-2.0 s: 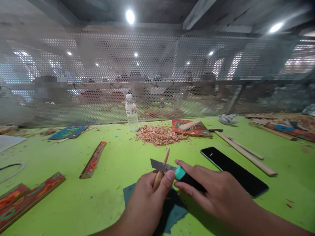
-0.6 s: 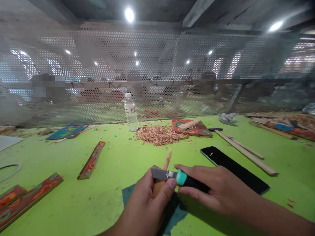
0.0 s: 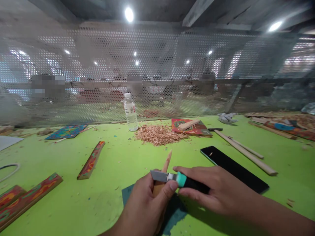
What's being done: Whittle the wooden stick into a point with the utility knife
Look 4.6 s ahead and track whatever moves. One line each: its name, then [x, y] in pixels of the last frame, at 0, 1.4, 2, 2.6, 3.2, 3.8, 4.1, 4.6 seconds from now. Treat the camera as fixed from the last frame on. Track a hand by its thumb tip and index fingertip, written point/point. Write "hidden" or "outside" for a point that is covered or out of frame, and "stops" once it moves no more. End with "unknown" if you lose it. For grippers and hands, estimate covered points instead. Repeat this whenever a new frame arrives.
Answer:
wooden stick: [159, 184] [158, 185] [158, 177] [158, 183] [156, 175] [157, 176] [156, 176] [156, 183]
black and teal utility knife: [182, 180] [182, 180] [181, 173] [180, 179] [186, 161] [179, 173] [183, 166] [181, 179]
left hand: [179, 179]/[174, 187] [180, 177]/[172, 194] [175, 168]/[163, 193] [180, 176]/[170, 194] [173, 169]/[163, 186] [176, 168]/[163, 188] [177, 173]/[166, 187] [182, 177]/[172, 195]
right hand: [181, 190]/[174, 179] [181, 191]/[172, 176] [181, 182]/[175, 163] [178, 190]/[171, 175] [185, 169]/[179, 154] [178, 182]/[172, 164] [182, 174]/[175, 160] [180, 189]/[170, 170]

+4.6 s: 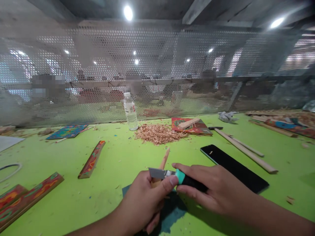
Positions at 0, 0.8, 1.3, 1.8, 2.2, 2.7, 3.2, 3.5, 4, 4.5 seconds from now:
wooden stick: [156, 182] [156, 176] [156, 182] [156, 176] [155, 172] [156, 170] [157, 178] [161, 177] [161, 177] [158, 182]
black and teal utility knife: [181, 177] [182, 167] [180, 176] [189, 161] [188, 160] [186, 164] [181, 174] [180, 184] [179, 183] [180, 178]
left hand: [182, 176]/[172, 194] [176, 173]/[163, 196] [182, 177]/[172, 197] [174, 172]/[158, 199] [171, 171]/[160, 196] [168, 172]/[162, 199] [184, 184]/[167, 202] [189, 195]/[168, 202] [184, 187]/[162, 209] [184, 178]/[169, 195]
right hand: [180, 187]/[170, 168] [183, 177]/[174, 160] [180, 186]/[171, 165] [187, 170]/[180, 149] [186, 169]/[179, 155] [183, 172]/[177, 165] [180, 186]/[171, 170] [180, 196]/[168, 174] [183, 195]/[171, 170] [182, 188]/[172, 166]

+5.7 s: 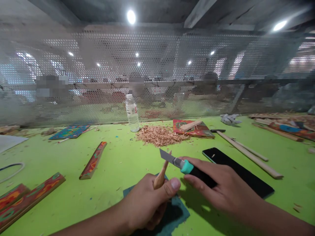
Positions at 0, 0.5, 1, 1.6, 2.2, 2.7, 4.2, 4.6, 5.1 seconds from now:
wooden stick: [159, 180] [160, 185] [160, 179] [161, 186] [160, 180] [159, 179] [160, 186] [160, 185] [160, 182]
black and teal utility knife: [188, 168] [182, 183] [183, 174] [182, 184] [181, 176] [186, 172] [185, 181] [184, 179] [200, 159]
left hand: [181, 178]/[161, 208] [188, 185]/[169, 206] [179, 170]/[165, 202] [187, 183]/[174, 197] [180, 172]/[168, 198] [178, 174]/[165, 197] [185, 182]/[186, 188] [184, 179]/[177, 195] [176, 174]/[168, 200]
right hand: [186, 176]/[179, 167] [183, 193]/[172, 171] [183, 186]/[177, 163] [182, 193]/[172, 177] [182, 189]/[175, 166] [186, 180]/[177, 163] [186, 194]/[176, 173] [185, 193]/[176, 167] [193, 167]/[188, 162]

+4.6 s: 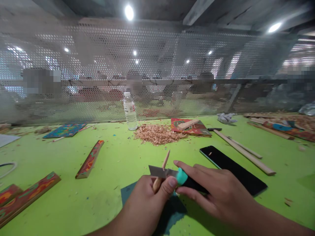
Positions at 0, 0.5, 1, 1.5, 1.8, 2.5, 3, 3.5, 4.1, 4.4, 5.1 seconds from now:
wooden stick: [157, 183] [157, 181] [160, 173] [158, 179] [158, 189] [158, 182] [158, 178] [154, 186] [159, 176] [161, 181] [171, 194]
black and teal utility knife: [182, 177] [197, 157] [187, 167] [182, 173] [180, 183] [181, 174] [191, 162] [191, 162] [190, 164] [190, 163] [198, 165]
left hand: [181, 177]/[175, 193] [173, 172]/[165, 198] [168, 170]/[170, 188] [173, 175]/[172, 186] [180, 184]/[183, 192] [176, 175]/[165, 199] [173, 175]/[160, 196] [157, 159]/[158, 201] [172, 172]/[156, 195] [177, 181]/[163, 199] [188, 201]/[167, 224]
right hand: [182, 190]/[174, 165] [191, 165]/[185, 160] [182, 173]/[185, 181] [178, 183]/[177, 183] [178, 197]/[172, 184] [182, 185]/[174, 163] [187, 170]/[181, 160] [187, 169]/[182, 165] [185, 171]/[181, 168] [185, 171]/[180, 169] [182, 178]/[175, 171]

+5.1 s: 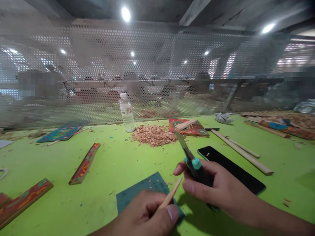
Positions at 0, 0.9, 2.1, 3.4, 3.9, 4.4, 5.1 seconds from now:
wooden stick: [167, 199] [169, 204] [163, 193] [156, 191] [155, 189] [154, 196] [155, 190]
black and teal utility knife: [195, 167] [196, 170] [191, 169] [180, 182] [189, 166] [181, 189] [191, 165]
left hand: [184, 207]/[164, 231] [189, 215]/outside [178, 194]/[167, 227] [175, 180]/[167, 216] [172, 184]/[155, 227] [181, 191]/[171, 209] [173, 186]/[157, 226]
right hand: [178, 182]/[173, 174] [180, 185]/[178, 185] [191, 176]/[180, 167] [182, 195]/[173, 172] [191, 174]/[182, 155] [187, 199]/[174, 177] [192, 175]/[182, 154]

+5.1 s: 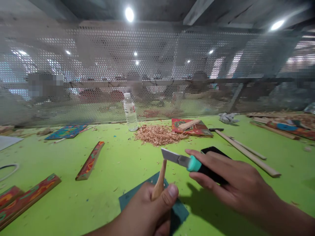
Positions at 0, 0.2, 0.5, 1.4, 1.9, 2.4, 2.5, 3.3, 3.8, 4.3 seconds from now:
wooden stick: [158, 187] [158, 194] [157, 193] [163, 187] [163, 188] [161, 185] [160, 186] [159, 188] [161, 193] [164, 186]
black and teal utility knife: [195, 165] [186, 185] [186, 183] [193, 161] [190, 164] [187, 169] [186, 175] [191, 159] [189, 168] [188, 172]
left hand: [176, 185]/[160, 223] [184, 190]/[176, 210] [183, 186]/[178, 207] [177, 186]/[177, 197] [177, 186]/[180, 207] [175, 183]/[173, 207] [177, 184]/[173, 204] [175, 181]/[175, 207] [170, 174]/[176, 192] [178, 187]/[173, 193]
right hand: [195, 174]/[185, 154] [191, 191]/[178, 172] [190, 193]/[177, 171] [192, 169]/[185, 155] [191, 171]/[182, 159] [189, 177]/[181, 168] [187, 184]/[180, 175] [191, 168]/[183, 156] [186, 174]/[182, 177] [184, 178]/[186, 188]

